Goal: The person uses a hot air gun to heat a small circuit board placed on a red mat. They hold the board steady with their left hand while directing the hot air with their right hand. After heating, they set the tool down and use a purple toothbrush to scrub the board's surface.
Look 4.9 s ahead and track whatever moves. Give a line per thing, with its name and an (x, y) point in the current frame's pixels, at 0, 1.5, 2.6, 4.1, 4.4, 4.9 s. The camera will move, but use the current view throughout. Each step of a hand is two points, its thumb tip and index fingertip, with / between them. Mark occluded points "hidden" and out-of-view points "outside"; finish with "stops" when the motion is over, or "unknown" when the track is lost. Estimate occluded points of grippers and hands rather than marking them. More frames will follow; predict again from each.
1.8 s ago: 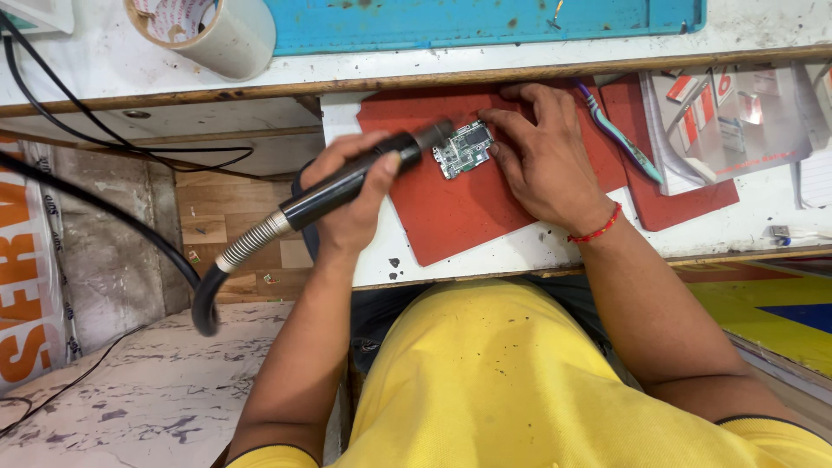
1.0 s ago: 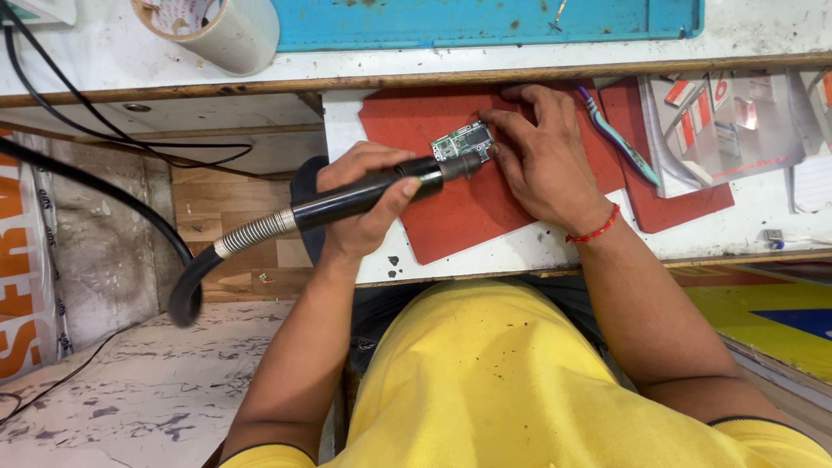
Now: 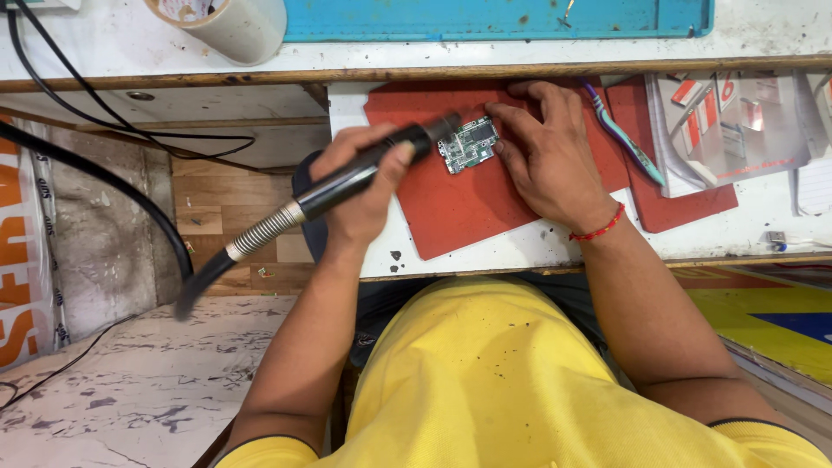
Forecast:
left hand: (406, 152)/(389, 134) (409, 157)/(396, 139) (420, 173)/(408, 149) (399, 144)/(383, 127) (418, 176)/(409, 151) (419, 170)/(404, 147)

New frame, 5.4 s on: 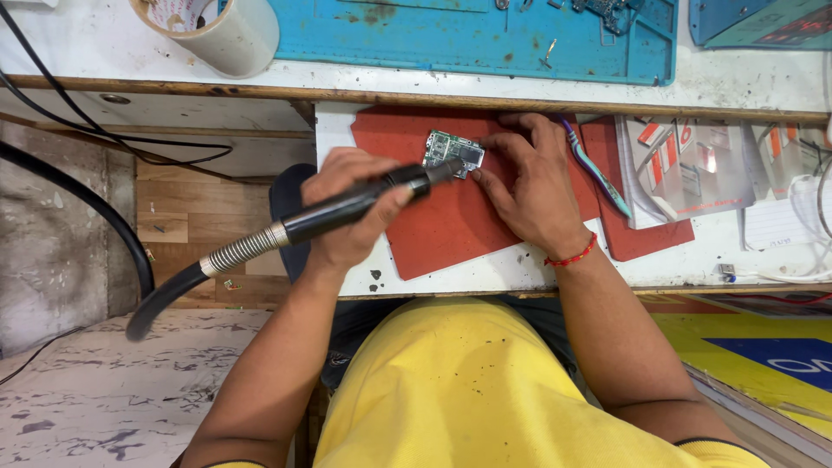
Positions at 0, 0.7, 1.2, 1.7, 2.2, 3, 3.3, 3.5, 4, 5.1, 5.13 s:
small green circuit board: (454, 153) (457, 161) (462, 162) (462, 167) (458, 163) (459, 168) (458, 168) (458, 168) (455, 168) (471, 156) (468, 155)
left hand: (409, 192)/(397, 171) (393, 178)/(380, 163) (391, 175)/(377, 161) (403, 193)/(395, 177) (411, 202)/(398, 177) (405, 176)/(384, 152) (408, 187)/(392, 164) (402, 175)/(382, 154) (405, 194)/(392, 173) stops
right hand: (477, 174)/(487, 142) (471, 188)/(469, 139) (490, 179)/(474, 136) (495, 171)/(479, 136) (488, 169)/(481, 137) (491, 167)/(480, 134) (488, 166)/(479, 134) (489, 167)/(478, 134) (486, 169)/(470, 135) (494, 172)/(493, 123) (488, 176)/(488, 126)

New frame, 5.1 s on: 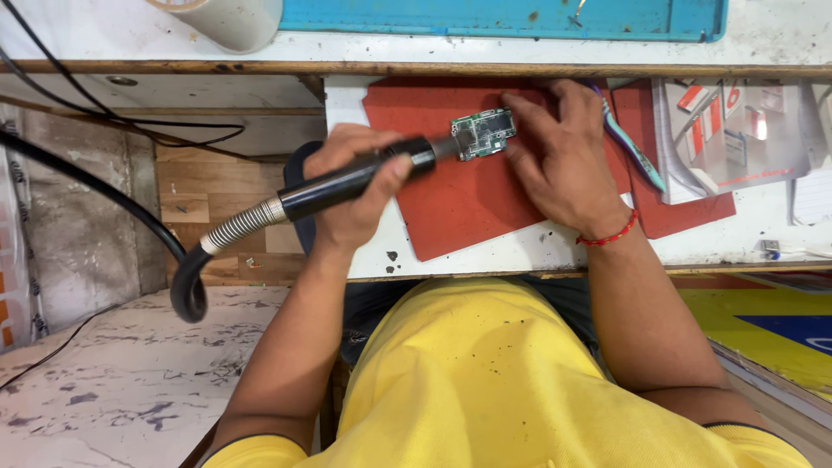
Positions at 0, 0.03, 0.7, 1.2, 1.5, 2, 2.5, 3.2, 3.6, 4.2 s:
black hot air gun: (355, 179) (360, 188) (334, 197) (343, 207) (340, 199) (341, 193) (343, 183) (347, 182) (357, 204) (342, 184)
small green circuit board: (484, 134) (481, 132) (475, 146) (472, 138) (471, 142) (468, 142) (463, 149) (462, 148) (459, 145) (472, 137)
left hand: (408, 163)/(395, 145) (409, 169)/(397, 149) (381, 181)/(372, 162) (397, 191)/(380, 167) (389, 181)/(377, 161) (393, 173)/(372, 156) (390, 164)/(371, 141) (397, 164)/(375, 143) (411, 199)/(400, 168) (390, 164)/(369, 143)
right hand: (508, 150)/(507, 97) (501, 155)/(502, 100) (498, 163)/(486, 116) (501, 154)/(498, 108) (503, 145)/(496, 110) (502, 144)/(494, 110) (494, 153)/(488, 119) (492, 151)/(488, 118) (493, 153)/(482, 119) (502, 143)/(500, 109)

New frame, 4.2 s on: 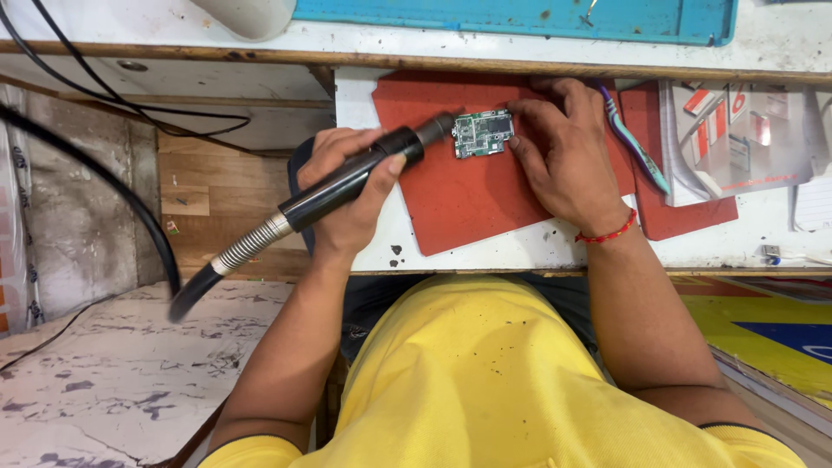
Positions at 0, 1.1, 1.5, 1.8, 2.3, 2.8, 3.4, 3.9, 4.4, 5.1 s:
black hot air gun: (352, 178) (356, 199) (347, 184) (362, 200) (363, 201) (350, 181) (352, 172) (357, 173) stops
left hand: (401, 159)/(381, 137) (403, 178)/(392, 158) (394, 166)/(379, 147) (421, 198)/(408, 165) (424, 198)/(409, 163) (397, 168)/(389, 142) (400, 153)/(382, 132) (407, 152)/(385, 129) (403, 159)/(383, 139) (406, 155)/(387, 139)
right hand: (514, 141)/(513, 107) (511, 144)/(510, 110) (512, 145)/(509, 110) (507, 148)/(504, 115) (506, 150)/(502, 115) (500, 156)/(492, 117) (503, 155)/(499, 118) (505, 152)/(502, 117) (516, 145)/(511, 109) (517, 139)/(518, 99)

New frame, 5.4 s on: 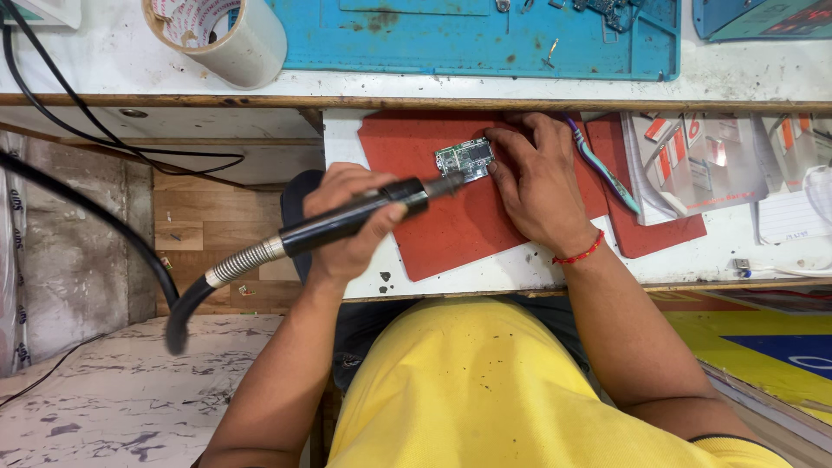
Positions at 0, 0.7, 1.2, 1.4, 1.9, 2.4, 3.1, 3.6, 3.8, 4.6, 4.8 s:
black hot air gun: (352, 218) (358, 218) (360, 221) (349, 219) (352, 225) (345, 214) (352, 216) (349, 214) (343, 220) (339, 204) (345, 215)
left hand: (406, 208)/(397, 187) (409, 209)/(398, 186) (411, 211)/(396, 187) (399, 206)/(385, 183) (403, 216)/(391, 192) (394, 200)/(381, 179) (399, 199)/(384, 181) (398, 201)/(384, 178) (389, 200)/(379, 183) (383, 183)/(367, 172) (393, 200)/(380, 178)

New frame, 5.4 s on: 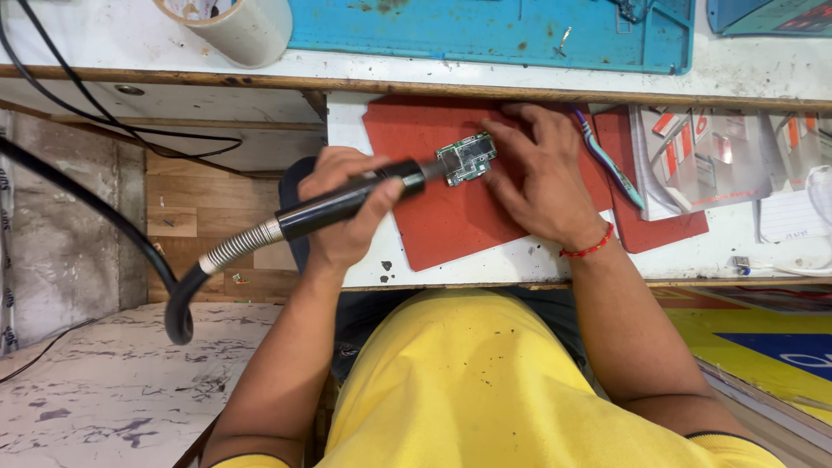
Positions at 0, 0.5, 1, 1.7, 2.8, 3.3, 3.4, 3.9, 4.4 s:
black hot air gun: (351, 202) (343, 208) (345, 211) (348, 210) (346, 211) (357, 205) (341, 187) (342, 186) (430, 211)
small green circuit board: (467, 159) (468, 149) (467, 149) (465, 151) (469, 148) (473, 141) (473, 142) (474, 144) (491, 160)
left hand: (400, 187)/(386, 167) (390, 192)/(380, 177) (395, 199)/(382, 179) (397, 196)/(387, 180) (396, 195)/(382, 174) (408, 194)/(393, 173) (384, 164)/(367, 150) (382, 167)/(367, 149) (382, 217)/(388, 199)
right hand: (488, 175)/(485, 124) (471, 174)/(489, 133) (478, 176)/(480, 131) (498, 174)/(476, 128) (497, 165)/(496, 117) (498, 157)/(500, 118) (500, 155)/(501, 118) (500, 158)/(501, 116) (478, 221)/(469, 171)

